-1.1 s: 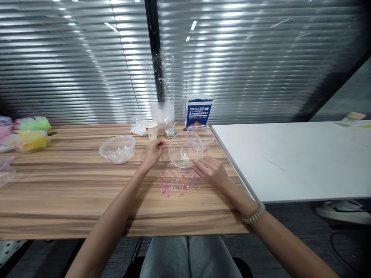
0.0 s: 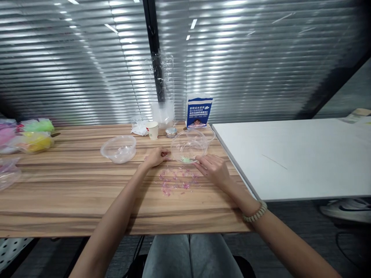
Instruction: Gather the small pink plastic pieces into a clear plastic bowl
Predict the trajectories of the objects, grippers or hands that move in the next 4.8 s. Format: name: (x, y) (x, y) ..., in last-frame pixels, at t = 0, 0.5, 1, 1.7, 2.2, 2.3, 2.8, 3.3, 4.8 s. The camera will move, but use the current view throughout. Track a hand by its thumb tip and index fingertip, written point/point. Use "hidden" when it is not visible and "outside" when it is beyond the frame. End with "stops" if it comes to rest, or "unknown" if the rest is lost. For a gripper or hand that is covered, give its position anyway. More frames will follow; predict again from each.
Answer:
left hand: (170, 159)/(172, 155) (171, 157)/(175, 156) (168, 149)/(167, 149) (169, 149)/(167, 149) (173, 156)/(175, 157) (172, 156)/(175, 157) (171, 156)/(177, 156) (173, 155)/(179, 156) (174, 143)/(170, 135)

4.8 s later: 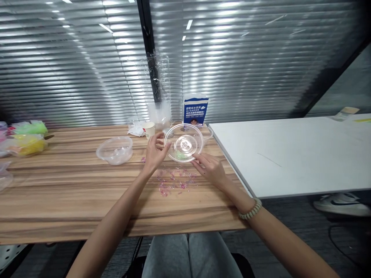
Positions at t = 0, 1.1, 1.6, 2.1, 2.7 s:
clear plastic bowl with green pieces: (184, 143) (103, 188) (51, 185) (51, 184) (158, 193)
left hand: (170, 143)/(167, 135) (87, 191)/(88, 181) (26, 200)/(25, 197) (34, 198)/(38, 191) (138, 184)/(143, 175)
right hand: (193, 162)/(191, 157) (200, 156)/(199, 144) (206, 151)/(204, 141) (195, 157)/(195, 160) (195, 157)/(193, 159)

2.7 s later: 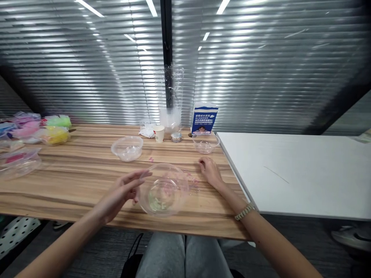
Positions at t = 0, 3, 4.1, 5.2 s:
clear plastic bowl with green pieces: (163, 190) (58, 159) stops
clear plastic bowl: (206, 143) (206, 142) (183, 151) (187, 152)
right hand: (200, 162)/(198, 164) (205, 153)/(209, 146) (194, 167)/(192, 164) (194, 165)/(189, 161)

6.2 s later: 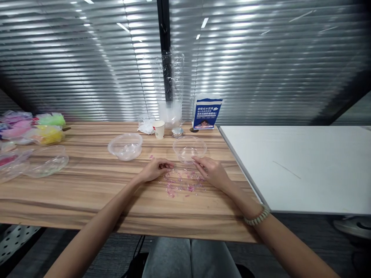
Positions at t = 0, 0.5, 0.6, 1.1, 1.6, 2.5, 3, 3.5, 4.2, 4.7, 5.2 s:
clear plastic bowl: (190, 150) (190, 150) (189, 149) (190, 151) (190, 150) (190, 150) (189, 149) (176, 154) (191, 147) stops
left hand: (171, 169)/(175, 167) (173, 171)/(176, 168) (172, 171)/(176, 168) (172, 169)/(175, 168) (172, 171)/(175, 169) (170, 171)/(173, 173) (166, 159)/(169, 160) (170, 162)/(172, 162) (158, 172)/(162, 171) (164, 176)/(165, 175) (164, 187)/(168, 182)
right hand: (197, 164)/(192, 160) (197, 164)/(192, 159) (197, 165)/(192, 159) (197, 165)/(192, 160) (196, 165)/(191, 160) (197, 165)/(191, 159) (196, 165)/(192, 162) (190, 174)/(187, 170) (198, 162)/(197, 161) stops

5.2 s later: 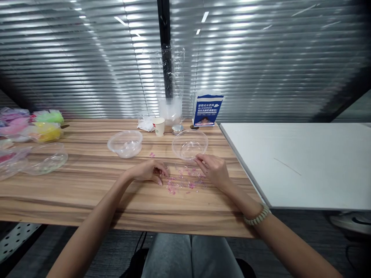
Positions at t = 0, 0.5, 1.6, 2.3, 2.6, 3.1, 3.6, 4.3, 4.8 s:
clear plastic bowl: (190, 144) (189, 146) (190, 147) (180, 153) (175, 156) (186, 149) (185, 149) (178, 155) (189, 145)
left hand: (164, 184)/(168, 179) (164, 182)/(168, 179) (167, 173)/(169, 177) (168, 159)/(170, 161) (171, 164)/(174, 164) (164, 170)/(161, 167) (164, 168)/(165, 170) (168, 160)/(171, 161) (168, 168)/(171, 170)
right hand: (197, 161)/(196, 160) (197, 161)/(195, 160) (196, 162)/(195, 160) (191, 172)/(186, 170) (190, 175)/(184, 175) (193, 165)/(192, 164) (193, 167)/(190, 165) (190, 173)/(185, 173) (195, 164)/(193, 162)

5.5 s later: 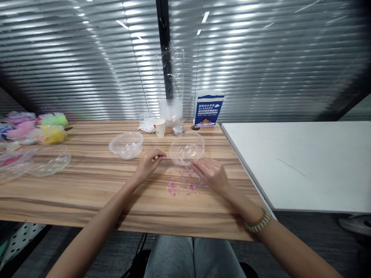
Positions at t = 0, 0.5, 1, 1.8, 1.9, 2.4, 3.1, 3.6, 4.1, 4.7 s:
clear plastic bowl: (187, 149) (186, 149) (188, 148) (188, 149) (187, 150) (187, 149) (187, 150) (187, 149) (185, 151) (180, 156)
left hand: (165, 157)/(166, 159) (171, 162)/(173, 160) (172, 177)/(176, 181) (174, 178)/(173, 182) (174, 178)/(174, 182) (175, 176)/(175, 178) (175, 180)/(175, 183) (175, 173)/(175, 176) (172, 165)/(169, 167) (169, 161)/(172, 161)
right hand: (194, 166)/(192, 165) (193, 167)/(191, 166) (195, 165)/(193, 163) (194, 166)/(193, 165) (194, 167)/(192, 166) (194, 166)/(192, 165) (194, 166)/(192, 166) (194, 166)/(192, 165) (194, 169)/(190, 167) (191, 174)/(186, 173)

